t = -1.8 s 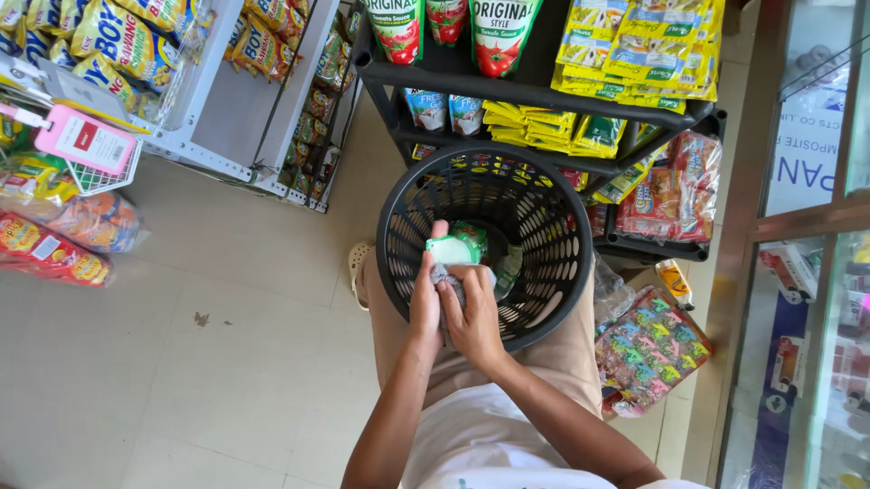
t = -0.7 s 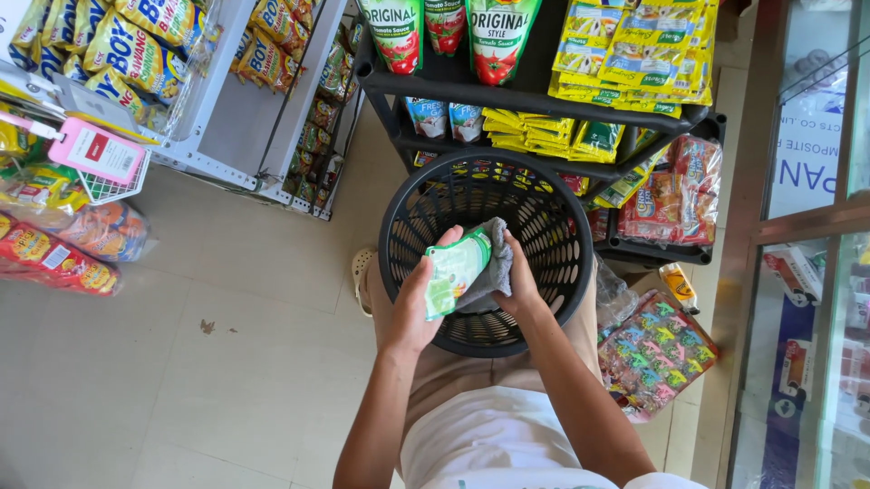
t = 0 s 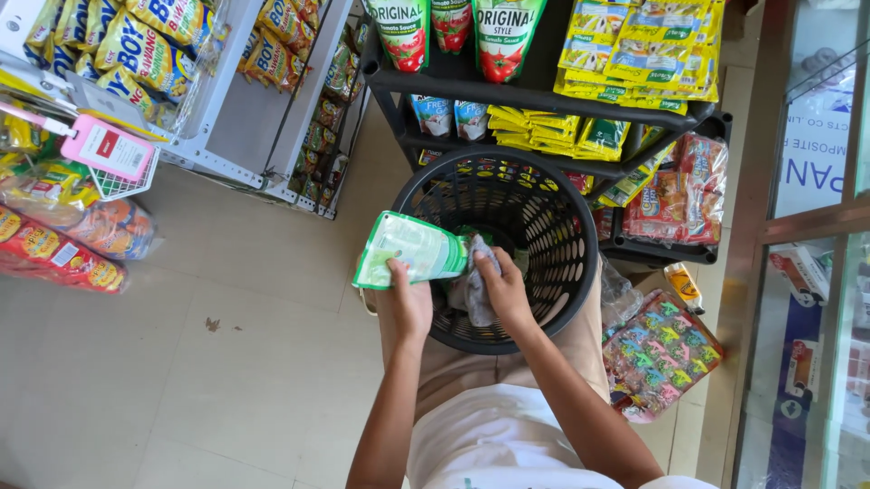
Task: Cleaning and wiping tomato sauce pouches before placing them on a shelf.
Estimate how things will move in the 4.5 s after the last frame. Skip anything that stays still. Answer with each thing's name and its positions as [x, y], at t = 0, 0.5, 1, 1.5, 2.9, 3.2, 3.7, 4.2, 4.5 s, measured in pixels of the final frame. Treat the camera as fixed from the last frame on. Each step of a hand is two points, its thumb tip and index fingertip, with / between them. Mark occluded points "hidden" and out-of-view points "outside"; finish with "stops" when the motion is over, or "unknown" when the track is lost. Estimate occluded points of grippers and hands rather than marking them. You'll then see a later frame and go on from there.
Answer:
green tomato sauce pouch: [411, 253] [407, 255] [421, 260] [452, 264] [415, 265] [418, 271] [436, 269] [467, 241] [473, 185]
grey cloth: [476, 283] [483, 244] [481, 265] [498, 329] [485, 297] [499, 264] [559, 243] [583, 236] [583, 236]
left hand: [382, 259]/[405, 235] [398, 267]/[411, 242] [407, 265]/[415, 245] [401, 254]/[462, 232] [383, 234]/[387, 232] [385, 247]/[390, 246] [431, 256]/[426, 253] [472, 244]/[441, 226] [481, 206]/[447, 175]
right hand: [479, 254]/[473, 253] [447, 265]/[447, 244] [464, 268]/[462, 258] [491, 276]/[481, 279] [474, 303]/[470, 295] [523, 248]/[521, 246] [551, 207]/[548, 192] [466, 206]/[470, 207] [478, 160]/[485, 164]

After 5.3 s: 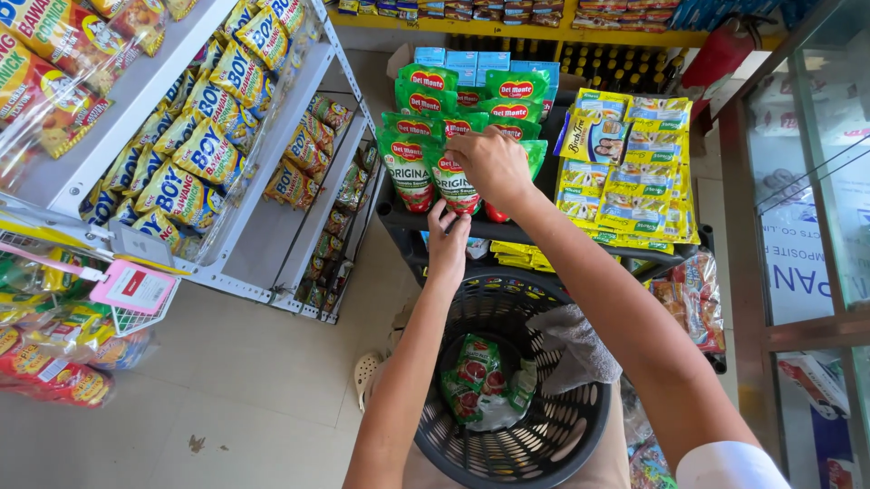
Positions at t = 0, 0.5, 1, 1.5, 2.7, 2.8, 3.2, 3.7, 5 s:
green tomato paste pouch: [476, 369] [476, 369] [476, 369] [476, 369] [499, 344] [514, 353] [526, 379] [562, 403] [476, 400]
grey cloth: [575, 348] [575, 348] [575, 348] [557, 323] [575, 353] [575, 349] [562, 342] [574, 317] [487, 356]
black plastic basket: [506, 378] [506, 378] [506, 378] [496, 354] [492, 395] [492, 390] [490, 368] [494, 344] [485, 359]
left hand: [468, 213]/[442, 199] [475, 200]/[444, 189] [446, 256]/[437, 244] [462, 332]/[460, 327] [483, 354]/[477, 362] [490, 361]/[486, 369] [500, 369]/[491, 376] [498, 345]/[516, 371] [443, 346]/[467, 338]
right hand: [454, 154]/[457, 154] [449, 143]/[454, 138] [484, 244]/[483, 241] [563, 322]/[580, 290] [579, 357]/[586, 315] [576, 351]/[584, 312] [565, 340]/[575, 307] [589, 328]/[595, 292] [461, 378]/[476, 352]

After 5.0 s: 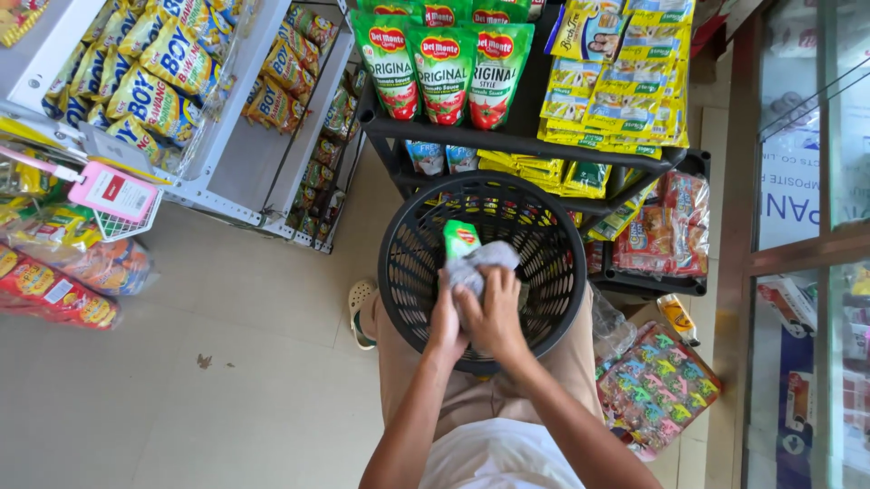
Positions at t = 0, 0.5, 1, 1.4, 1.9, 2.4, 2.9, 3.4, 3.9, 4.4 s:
green tomato paste pouch: [462, 253] [451, 252] [448, 259] [447, 273] [446, 270] [463, 296] [477, 319] [459, 297] hidden hidden
grey cloth: [483, 268] [470, 266] [476, 257] [474, 258] [461, 274] [454, 271] [468, 260] [476, 268] [471, 262] [472, 259]
left hand: [439, 262]/[464, 257] [442, 241]/[447, 231] [458, 262]/[440, 224] [427, 251]/[458, 253] [431, 273]/[449, 264] [422, 261]/[453, 252] [445, 273]/[483, 269] [446, 273]/[460, 255] [439, 277]/[472, 268] [441, 283]/[473, 272]
right hand: [455, 292]/[472, 268] [450, 283]/[469, 280] [468, 258]/[480, 257] [469, 259]/[485, 264] [442, 273]/[455, 259] [438, 274]/[454, 267] [452, 263]/[462, 256] [470, 263]/[471, 260] [465, 274]/[472, 271] [445, 286]/[455, 270]

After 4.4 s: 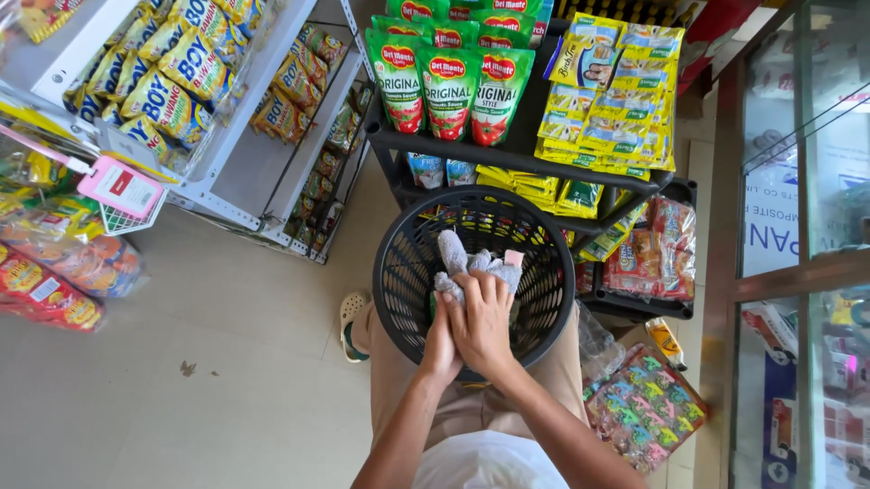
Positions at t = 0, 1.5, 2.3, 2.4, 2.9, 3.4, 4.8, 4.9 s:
green tomato paste pouch: hidden [464, 317] [459, 296] [460, 286] [456, 304] [470, 307] [440, 290] [441, 286]
grey cloth: [472, 269] [496, 281] [519, 292] [503, 291] [487, 297] [502, 313] [534, 300] [511, 299]
left hand: [441, 290]/[471, 282] [482, 304]/[481, 310] [428, 278]/[435, 289] [427, 274]/[435, 284] [471, 303]/[459, 306] [475, 298]/[466, 302] [420, 275]/[444, 259] [424, 267]/[451, 260]
right hand: [445, 293]/[455, 279] [500, 276]/[502, 264] [571, 244]/[535, 248] [544, 263]/[514, 250] [467, 297]/[473, 281] [481, 315]/[484, 296] [563, 276]/[549, 268] [549, 280]/[537, 266]

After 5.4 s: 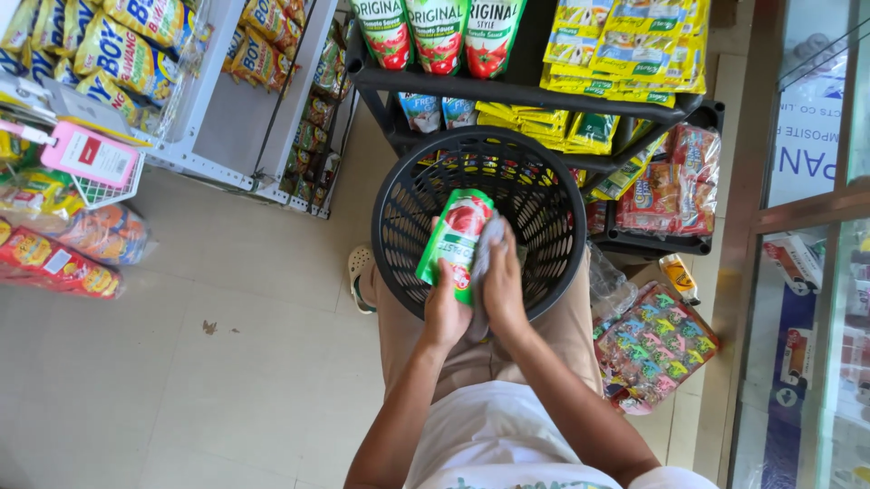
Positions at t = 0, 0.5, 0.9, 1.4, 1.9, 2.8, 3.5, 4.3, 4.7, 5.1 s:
green tomato paste pouch: [455, 243] [443, 241] [454, 255] [429, 275] [433, 260] [481, 286] [443, 250] [445, 254] stops
grey cloth: [485, 265] [474, 269] [502, 212] [461, 237] [457, 244] [486, 322] [501, 253] [476, 248] [473, 238] [468, 224]
left hand: [440, 262]/[432, 224] [428, 263]/[422, 223] [424, 262]/[447, 234] [417, 257]/[447, 235] [406, 256]/[443, 242] [481, 292]/[484, 239] [406, 245]/[428, 208] [423, 242]/[477, 260] [414, 252]/[453, 225] [412, 246]/[458, 229]
right hand: [497, 237]/[499, 216] [477, 245]/[489, 214] [505, 204]/[513, 177] [460, 234]/[456, 206] [439, 272]/[425, 248] [466, 286]/[462, 263] [530, 212]/[522, 220] [442, 262]/[439, 238] [449, 255]/[449, 238] [449, 239]/[451, 227]

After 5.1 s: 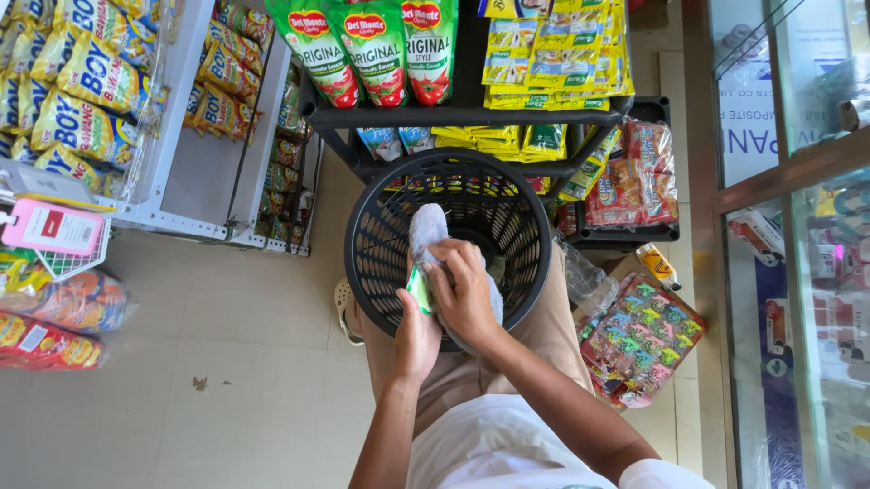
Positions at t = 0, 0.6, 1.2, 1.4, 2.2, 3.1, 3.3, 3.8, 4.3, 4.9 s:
green tomato paste pouch: [421, 288] [418, 287] [427, 286] [430, 293] [413, 326] [414, 301] [414, 304] [418, 303] [402, 289] [409, 290]
grey cloth: [442, 251] [443, 257] [454, 288] [466, 290] [421, 266] [425, 258] [418, 261] [448, 266] [447, 282] [460, 272]
left hand: [391, 280]/[434, 257] [398, 276]/[440, 260] [417, 287]/[441, 262] [441, 306]/[445, 282] [390, 282]/[422, 272] [383, 298]/[404, 265] [387, 298]/[415, 268] [388, 313]/[407, 263] [379, 303]/[377, 257] [383, 305]/[383, 264]
right hand: [425, 269]/[425, 257] [420, 272]/[422, 264] [436, 240]/[433, 233] [424, 249]/[424, 240] [397, 304]/[389, 270] [432, 269]/[424, 256] [430, 276]/[424, 263] [467, 237]/[456, 268] [432, 293]/[442, 279] [457, 258]/[460, 258]

